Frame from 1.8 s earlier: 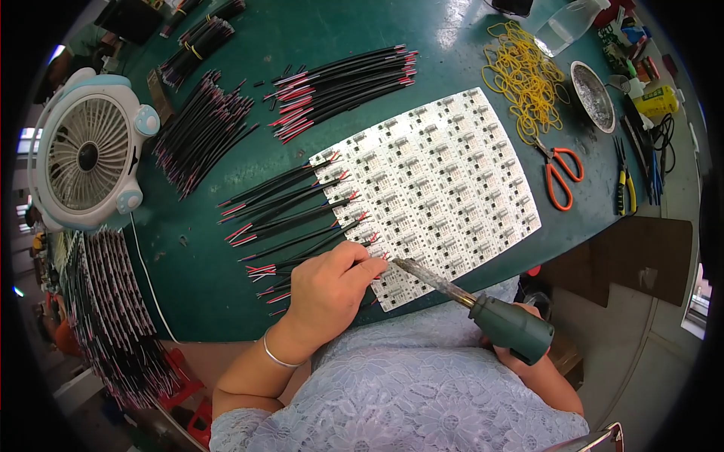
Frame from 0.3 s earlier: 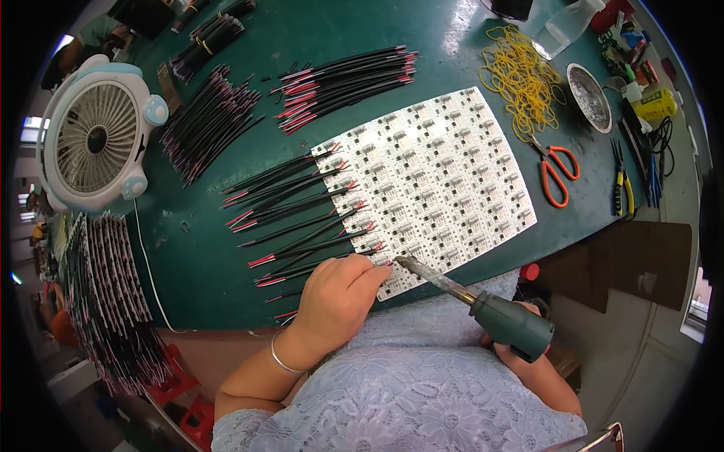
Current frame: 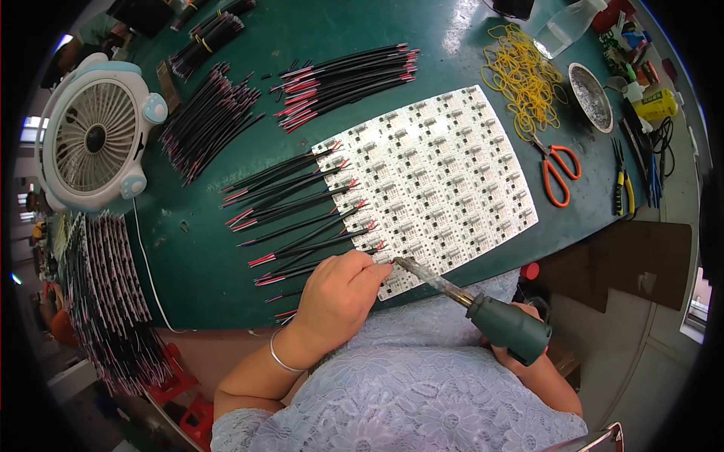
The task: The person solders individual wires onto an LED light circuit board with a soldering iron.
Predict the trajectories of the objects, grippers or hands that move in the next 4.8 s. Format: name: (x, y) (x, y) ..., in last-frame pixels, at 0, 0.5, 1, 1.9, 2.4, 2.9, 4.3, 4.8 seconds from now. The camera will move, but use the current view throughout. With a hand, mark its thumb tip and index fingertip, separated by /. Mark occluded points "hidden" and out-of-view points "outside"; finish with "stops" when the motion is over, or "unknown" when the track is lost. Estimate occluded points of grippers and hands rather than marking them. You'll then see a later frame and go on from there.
green soldering iron gun: (485, 314) (494, 315) (487, 319) (487, 321) (532, 285) (530, 288) (524, 300) (529, 298)
small bunch of purple-tipped black wires: hidden hidden hidden hidden hidden (211, 105) (323, 53) (336, 53)
right hand: (488, 334)/(487, 323) (489, 345)/(487, 330) (486, 346)/(486, 327) (486, 342)/(489, 325) (537, 321)/(524, 278) (526, 327)/(511, 284) (524, 339)/(502, 299) (527, 336)/(513, 289)

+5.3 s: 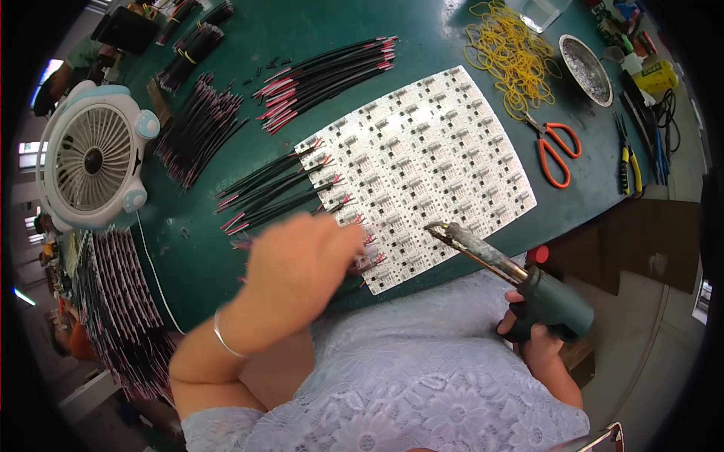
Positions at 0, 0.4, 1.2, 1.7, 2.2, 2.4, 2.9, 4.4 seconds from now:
green soldering iron gun: (539, 290) (513, 312) (492, 318) (501, 320) (494, 322) (498, 320) (501, 317) (653, 226)
small bunch of purple-tipped black wires: (301, 249) (340, 302) (340, 301) (339, 299) (340, 298) (340, 299) (340, 292) (336, 291)
single red-tipped black wire: (315, 240) (334, 294) (331, 294) (332, 292) (332, 293) (333, 293) (332, 291) (322, 284)
left hand: (343, 256)/(354, 237) (368, 304)/(385, 285) (369, 304)/(385, 281) (368, 303)/(386, 282) (370, 301)/(387, 284) (372, 303)/(387, 283) (369, 298)/(385, 284) (350, 298)/(369, 282)
right hand: (543, 328)/(516, 292) (510, 339)/(503, 327) (492, 346)/(493, 324) (497, 343)/(496, 326) (496, 350)/(496, 329) (494, 349)/(494, 331) (498, 345)/(496, 333) (655, 248)/(643, 204)

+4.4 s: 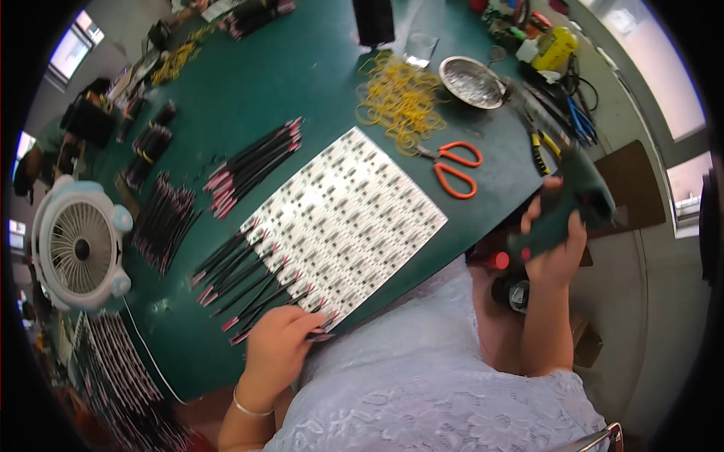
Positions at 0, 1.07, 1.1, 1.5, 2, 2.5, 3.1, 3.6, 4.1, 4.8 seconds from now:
green soldering iron gun: (571, 190) (523, 111) stops
bundle of red-tipped black wires: hidden hidden hidden hidden hidden (59, 227) (59, 227) (59, 227) (71, 251) hidden
clear plastic bag of wire bundles: hidden hidden hidden hidden (64, 219) (64, 219) (73, 212) (79, 229) (83, 230) hidden
yellow rubber band: hidden hidden hidden hidden hidden hidden (68, 225) (68, 225) (79, 250) hidden
small bunch of purple-tipped black wires: (296, 332) (169, 217) (169, 216) hidden hidden hidden hidden hidden hidden hidden
single red-tipped black wire: (285, 329) (285, 348) stops
left hand: (311, 337)/(320, 319) (182, 213)/(176, 202) (184, 213)/(177, 200) (45, 305)/(34, 301) (80, 276)/(77, 274) (72, 248)/(63, 238) (80, 236)/(81, 236) (84, 265)/(88, 271) (71, 252)/(76, 252) unknown
right hand: (580, 208)/(557, 176) (539, 125)/(529, 117) (528, 125)/(518, 114) (251, 259)/(229, 230) (246, 293)/(223, 274) (267, 288)/(247, 277) (280, 288)/(266, 280) (273, 291)/(260, 283) (269, 288)/(252, 281) (239, 279)/(225, 266)

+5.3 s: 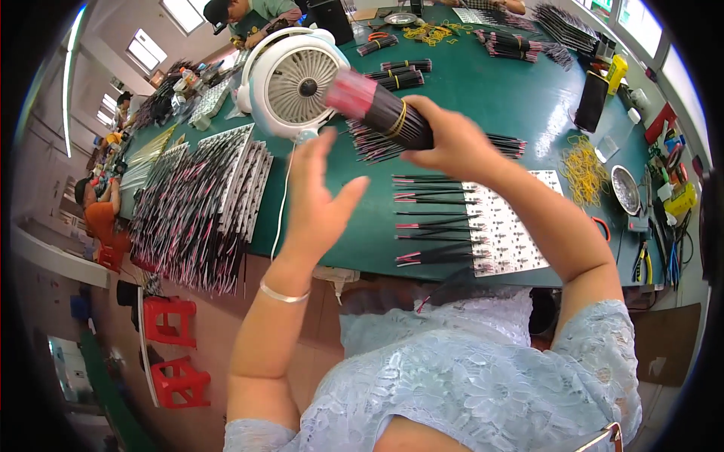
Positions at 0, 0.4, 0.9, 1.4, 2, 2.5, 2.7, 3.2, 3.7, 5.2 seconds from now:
bundle of red-tipped black wires: (381, 111) (446, 173) (497, 196) (552, 201) (481, 128) (476, 133) stops
yellow rubber band: (399, 120) (423, 183) (478, 186) (546, 107) (600, 183) (609, 185) hidden hidden hidden hidden
left hand: (366, 187)/(330, 133) (434, 206)/(424, 155) (510, 219)/(504, 199) (557, 229)/(558, 233) (444, 135)/(476, 112) (481, 245)/(495, 241) (452, 321)/(455, 313) (425, 291)/(426, 281) (440, 290)/(471, 258) (377, 137)/(381, 126)
right hand: (407, 156)/(402, 105) (471, 164)/(449, 152) (510, 202)/(517, 201) (551, 114)/(557, 111) (600, 194)/(604, 192) (614, 194)/(612, 184) (634, 395)/(604, 380) unknown

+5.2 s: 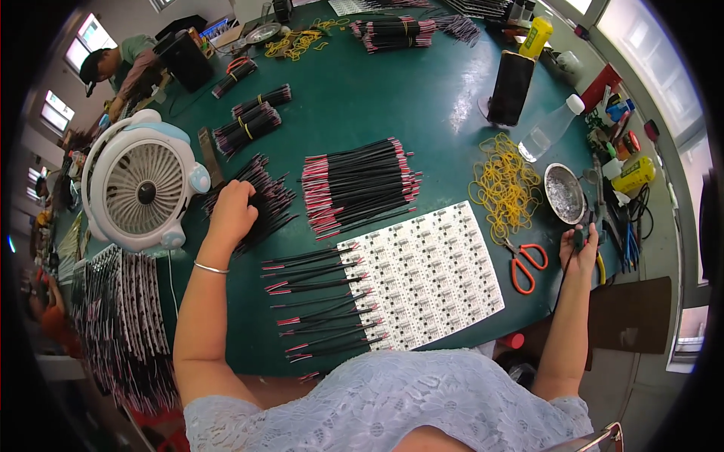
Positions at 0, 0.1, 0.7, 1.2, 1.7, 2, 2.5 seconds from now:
green soldering iron gun: (585, 231) (586, 231) (658, 318) (665, 299) (530, 235) (481, 245) (474, 272)
handful of purple-tipped black wires: (243, 194) (244, 195) (203, 208) (226, 221) (312, 264) (323, 264) (322, 263)
left hand: (248, 207)/(249, 192) (248, 206)/(249, 192) (198, 196)/(205, 188) (221, 204)/(225, 196) (336, 264)/(348, 248) (352, 262)/(366, 248) (353, 257)/(365, 244)
right hand: (591, 223)/(581, 226) (595, 225)/(585, 225) (643, 303)/(643, 301) (645, 310)/(642, 300) (527, 293)/(521, 263) (485, 295)/(475, 273) (465, 320)/(461, 300)

